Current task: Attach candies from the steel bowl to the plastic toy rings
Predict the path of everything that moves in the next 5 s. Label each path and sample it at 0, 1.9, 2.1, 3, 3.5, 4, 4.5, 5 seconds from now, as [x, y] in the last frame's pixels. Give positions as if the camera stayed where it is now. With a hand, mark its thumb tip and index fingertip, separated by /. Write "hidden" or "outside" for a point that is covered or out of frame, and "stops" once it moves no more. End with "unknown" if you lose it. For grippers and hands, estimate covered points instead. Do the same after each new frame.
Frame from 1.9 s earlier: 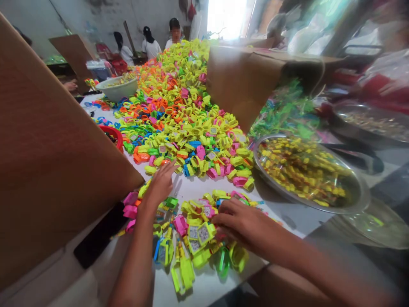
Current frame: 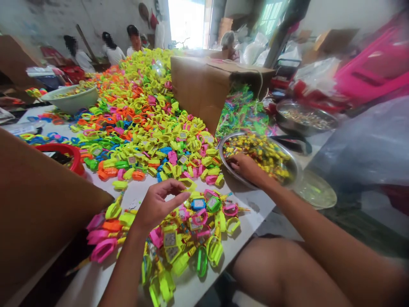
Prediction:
yellow toy ring: [186, 185] [195, 181] [199, 180] hidden hidden hidden hidden hidden
left hand: [189, 193]/[185, 193] [198, 193]/[196, 199] [200, 193]/[198, 197] [159, 190]/[168, 181] [152, 191]/[157, 187] [163, 181]/[164, 181] [200, 192]/[205, 187] [199, 192]/[204, 188]
right hand: [231, 164]/[230, 164] [199, 194]/[209, 206] [201, 192]/[206, 199] [216, 179]/[214, 180] [244, 175]/[244, 174] unknown

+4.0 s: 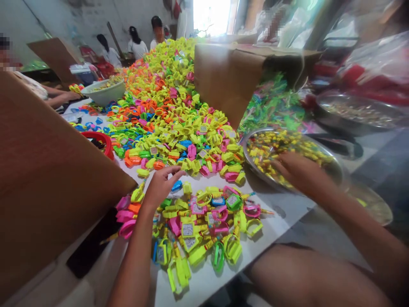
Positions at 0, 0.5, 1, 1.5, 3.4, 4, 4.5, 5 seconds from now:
blue toy ring: [176, 185] [176, 185] [176, 185] [176, 185] [187, 178] [197, 162] [207, 164] [210, 165]
small wrapped candy: hidden [241, 176] [235, 178] [232, 180] hidden hidden hidden hidden
left hand: [184, 172]/[184, 173] [224, 187]/[231, 182] [223, 188]/[229, 183] [223, 189]/[230, 186] [189, 185]/[188, 188] [196, 168]/[196, 167] [207, 171]/[201, 167] [216, 176]/[210, 170]

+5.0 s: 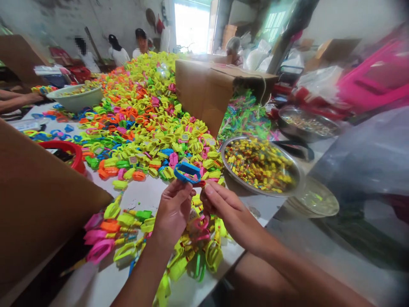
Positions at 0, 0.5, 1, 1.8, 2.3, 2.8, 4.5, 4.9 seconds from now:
blue toy ring: [188, 173] [190, 174] [197, 176] [213, 235] stops
yellow toy ring: hidden hidden hidden hidden hidden hidden [246, 187] [252, 216]
small wrapped candy: [202, 183] [203, 183] [208, 193] hidden hidden hidden hidden hidden
small wrapped candy: hidden hidden hidden hidden hidden hidden outside [271, 226]
left hand: [192, 185]/[186, 179] [194, 186]/[189, 181] [202, 196]/[198, 188] [154, 172]/[168, 180] [170, 191]/[170, 190] [166, 195]/[172, 194] [253, 196]/[243, 195] [256, 234]/[255, 230]
right hand: [205, 186]/[206, 204] [207, 183]/[210, 197] [210, 193]/[215, 203] [226, 217]/[216, 213] [265, 184]/[269, 182] [261, 171]/[265, 173] outside [274, 238]/[259, 228]

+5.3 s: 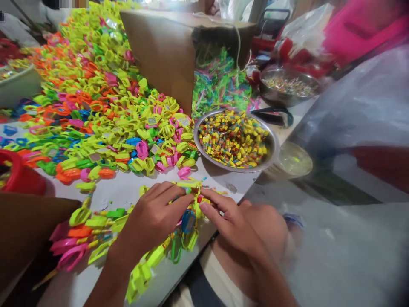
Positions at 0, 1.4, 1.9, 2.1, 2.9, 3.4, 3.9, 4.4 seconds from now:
pink toy ring: hidden hidden [187, 176] [186, 174] [215, 229] [215, 251] [141, 245] [120, 250]
small wrapped candy: hidden hidden hidden [229, 146] [234, 239] [237, 255] hidden hidden
left hand: [187, 205]/[194, 200] [143, 223]/[145, 222] [193, 167]/[185, 169] [191, 170]/[183, 172] [207, 245]/[224, 241] [205, 270]/[228, 262] [148, 255]/[153, 246] [114, 236]/[116, 233]
right hand: [200, 204]/[191, 191] [221, 157]/[224, 152] [230, 152]/[232, 149] [230, 152]/[230, 147] [237, 249]/[221, 233] [242, 265]/[219, 249] [214, 200]/[211, 186] unknown

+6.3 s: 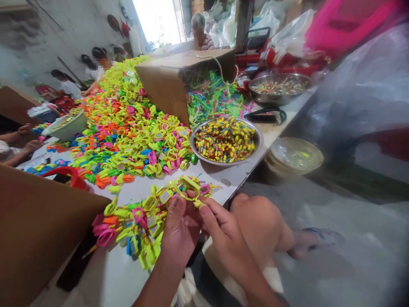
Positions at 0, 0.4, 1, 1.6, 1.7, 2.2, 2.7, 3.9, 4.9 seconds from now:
yellow toy ring: [189, 188] [185, 194] [201, 188] hidden hidden hidden hidden hidden hidden
pink toy ring: hidden hidden hidden [166, 168] [166, 169] [166, 165] [163, 165] [181, 199] [184, 172]
small wrapped candy: [198, 203] [198, 206] [208, 190] hidden hidden hidden hidden hidden hidden
small wrapped candy: hidden hidden hidden hidden hidden hidden hidden [194, 208] [194, 172]
left hand: [182, 197]/[188, 195] [181, 206]/[186, 202] [169, 199]/[171, 197] [167, 168]/[168, 166] [168, 168]/[168, 166] [170, 168]/[168, 167] [161, 170]/[164, 173] unknown
right hand: [198, 208]/[187, 203] [200, 208]/[189, 210] [207, 194]/[204, 192] [198, 186]/[192, 183] [201, 181]/[196, 179] [207, 154]/[212, 152] [210, 150]/[214, 147] [195, 211]/[193, 217] [194, 176]/[193, 174]

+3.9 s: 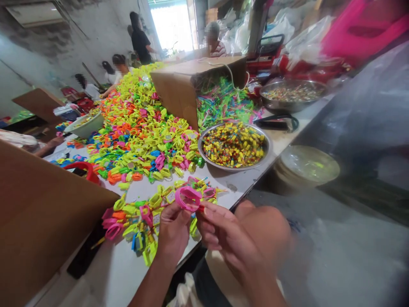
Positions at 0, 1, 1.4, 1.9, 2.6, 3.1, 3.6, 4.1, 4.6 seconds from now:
pink toy ring: [189, 199] [191, 174] [186, 189] [186, 189] hidden hidden hidden hidden hidden
yellow toy ring: hidden hidden [180, 174] [170, 168] [187, 185] [189, 186] [198, 188] [208, 199] [196, 245]
small wrapped candy: [201, 208] [202, 174] hidden hidden hidden hidden hidden hidden hidden
small wrapped candy: hidden hidden hidden hidden hidden [218, 141] [211, 201] [222, 216] [212, 260]
right hand: [202, 211]/[199, 217] [202, 178]/[200, 176] [197, 186]/[195, 183] [219, 154]/[221, 155] [214, 158]/[219, 156] [219, 143]/[217, 144] [213, 204]/[201, 201] [224, 210]/[212, 214] [210, 263]/[201, 261]

